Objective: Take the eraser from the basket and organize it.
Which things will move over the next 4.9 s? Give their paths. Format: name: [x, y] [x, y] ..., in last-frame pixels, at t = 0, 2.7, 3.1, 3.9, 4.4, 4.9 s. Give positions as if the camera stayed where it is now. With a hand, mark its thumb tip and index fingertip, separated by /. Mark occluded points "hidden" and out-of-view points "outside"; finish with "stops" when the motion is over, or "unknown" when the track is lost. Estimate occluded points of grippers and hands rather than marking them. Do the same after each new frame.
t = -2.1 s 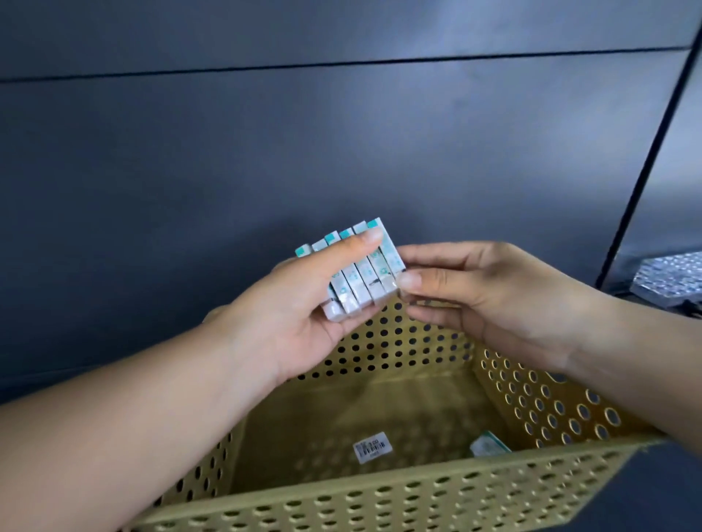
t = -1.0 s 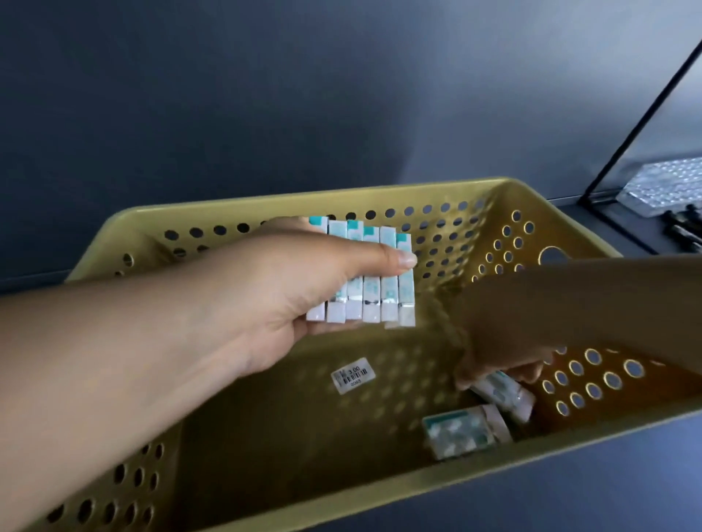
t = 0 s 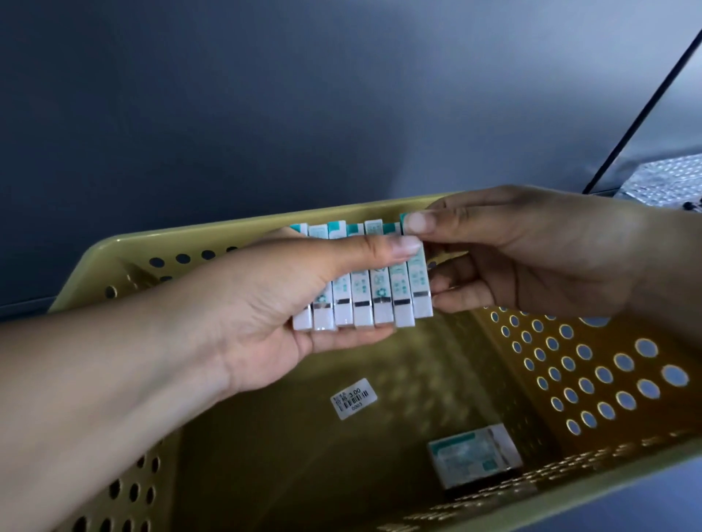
stack of white and teal erasers: [351, 275] hidden [307, 238] outside outside outside
white and teal eraser: [418, 269] [452, 349] [446, 294] hidden hidden outside
white and teal eraser: [474, 455] [451, 366] [439, 314] hidden hidden outside
right hand: [417, 225]/[388, 252] [430, 397]/[449, 352] [412, 316]/[407, 307] unknown

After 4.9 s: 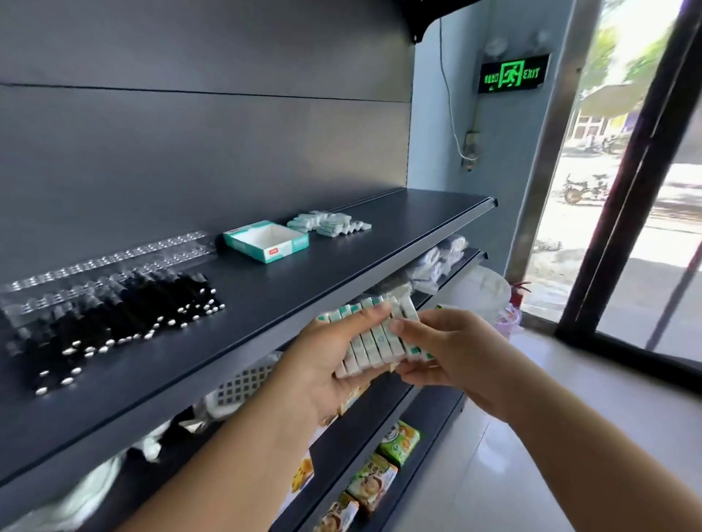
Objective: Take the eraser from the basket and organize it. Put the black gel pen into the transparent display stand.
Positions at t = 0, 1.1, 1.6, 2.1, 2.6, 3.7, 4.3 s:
stack of white and teal erasers: [362, 337] [316, 215] [308, 228] [309, 231] [309, 230] [309, 230] hidden
white and teal eraser: [415, 327] [337, 199] [330, 212] hidden hidden hidden hidden
white and teal eraser: [403, 330] [334, 201] [326, 214] hidden hidden hidden hidden
left hand: [393, 312]/[392, 320] [322, 198]/[310, 204] [310, 211]/[291, 223] [298, 220]/[293, 216] [317, 214]/[304, 215] [201, 376]/[221, 370] [13, 333]/outside
right hand: [384, 324]/[384, 342] [331, 200]/[353, 200] [326, 210]/[344, 213] [324, 217]/[312, 213] [327, 214]/[318, 211] [257, 300]/[251, 312] [65, 335]/[41, 324]

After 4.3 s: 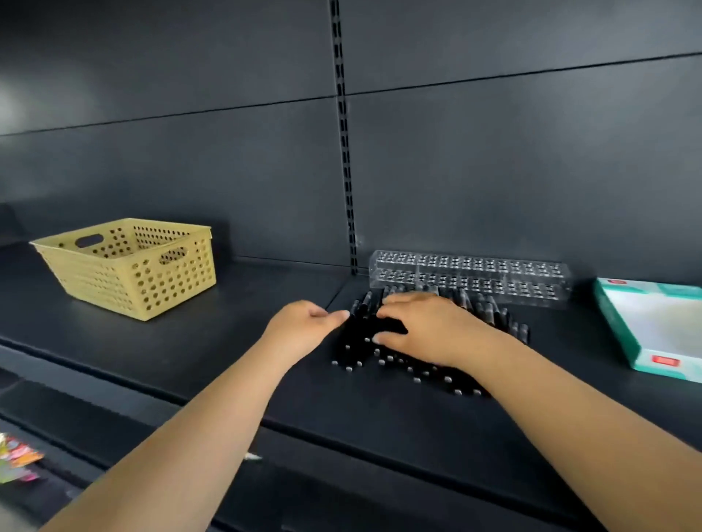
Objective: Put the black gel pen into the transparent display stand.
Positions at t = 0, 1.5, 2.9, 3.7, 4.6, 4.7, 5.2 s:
black gel pen: hidden [327, 240] [383, 231] stops
black gel pen: hidden [325, 236] [348, 233] [350, 230] [407, 212] [404, 216] [393, 235]
black gel pen: hidden [309, 261] [340, 238] [337, 226] [350, 241] [349, 240] [345, 235]
left hand: [350, 307]/[335, 321] [329, 242]/[335, 239] [353, 239]/[360, 237] [343, 228]/[351, 238] [354, 240]/[363, 253] [355, 240]/[363, 253] [351, 236]/[359, 245]
right hand: [369, 333]/[369, 307] [340, 225]/[333, 226] [380, 221]/[387, 224] [352, 204]/[353, 217] [402, 196]/[408, 196] [397, 202]/[402, 201] [385, 222]/[400, 240]

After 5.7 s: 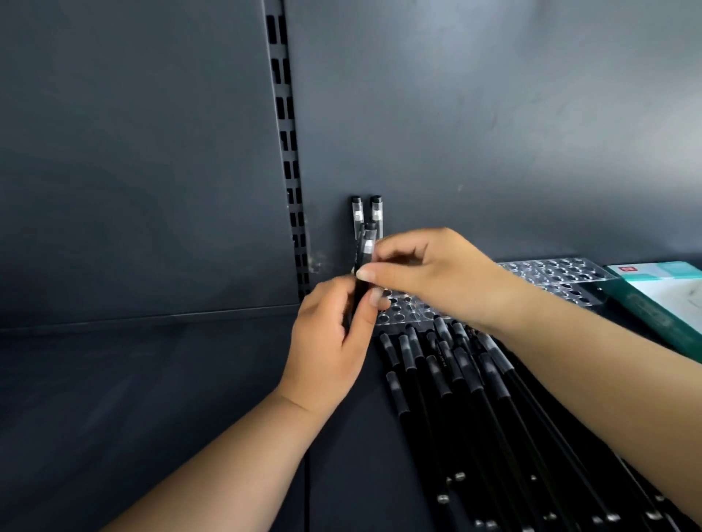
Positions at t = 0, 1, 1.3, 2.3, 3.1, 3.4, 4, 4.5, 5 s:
black gel pen: [361, 276] [398, 246] stops
black gel pen: hidden hidden hidden [326, 453] [367, 405] [378, 375] [412, 381] [513, 183] [433, 215]
black gel pen: hidden hidden hidden [328, 400] [354, 391] [363, 362] [386, 370] [365, 245] [366, 226]
black gel pen: hidden hidden hidden hidden [348, 384] [349, 349] [369, 374] [361, 249] [376, 258]
left hand: [379, 284]/[381, 294] [396, 304]/[392, 295] [369, 296]/[372, 309] [373, 410]/[317, 403] [390, 396]/[342, 382] [382, 347]/[395, 357] [400, 408]/[416, 392] [386, 257]/[402, 251] [398, 268]/[392, 242]
right hand: [354, 269]/[370, 289] [394, 226]/[422, 246] [413, 269]/[417, 269] [460, 416]/[427, 348] [465, 422]/[427, 352] [465, 414]/[424, 353] [400, 365]/[401, 367] [500, 175]/[496, 157] [425, 207]/[421, 215]

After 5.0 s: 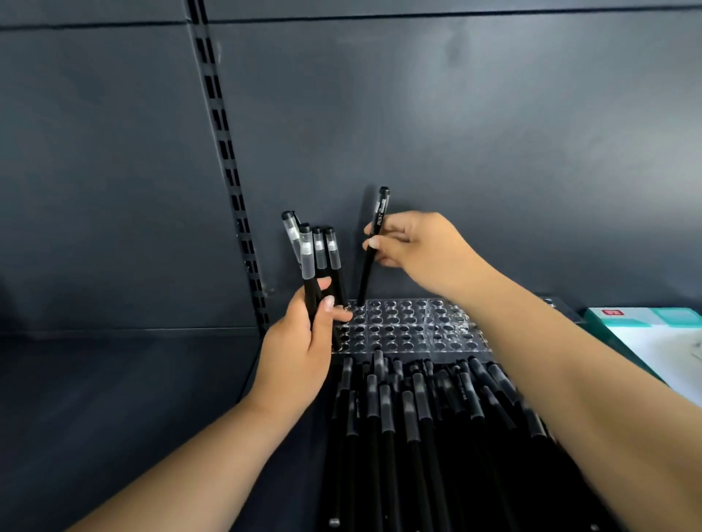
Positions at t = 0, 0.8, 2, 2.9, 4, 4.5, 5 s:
black gel pen: [373, 246] [360, 271] stops
black gel pen: [301, 255] [352, 257] [370, 272] stops
black gel pen: [310, 285] [336, 261] [301, 273] [347, 263] [390, 271] stops
left hand: [329, 296]/[332, 271] [342, 267]/[348, 278] [311, 279]/[314, 271] [352, 278]/[355, 276] [393, 359]/[386, 282] [324, 305]/[343, 317] [360, 451]/[324, 437]
right hand: [368, 238]/[367, 246] [359, 233]/[356, 246] [359, 265]/[382, 290] [364, 223]/[362, 235] [380, 250]/[392, 255] [397, 311]/[401, 315] outside/[335, 459]

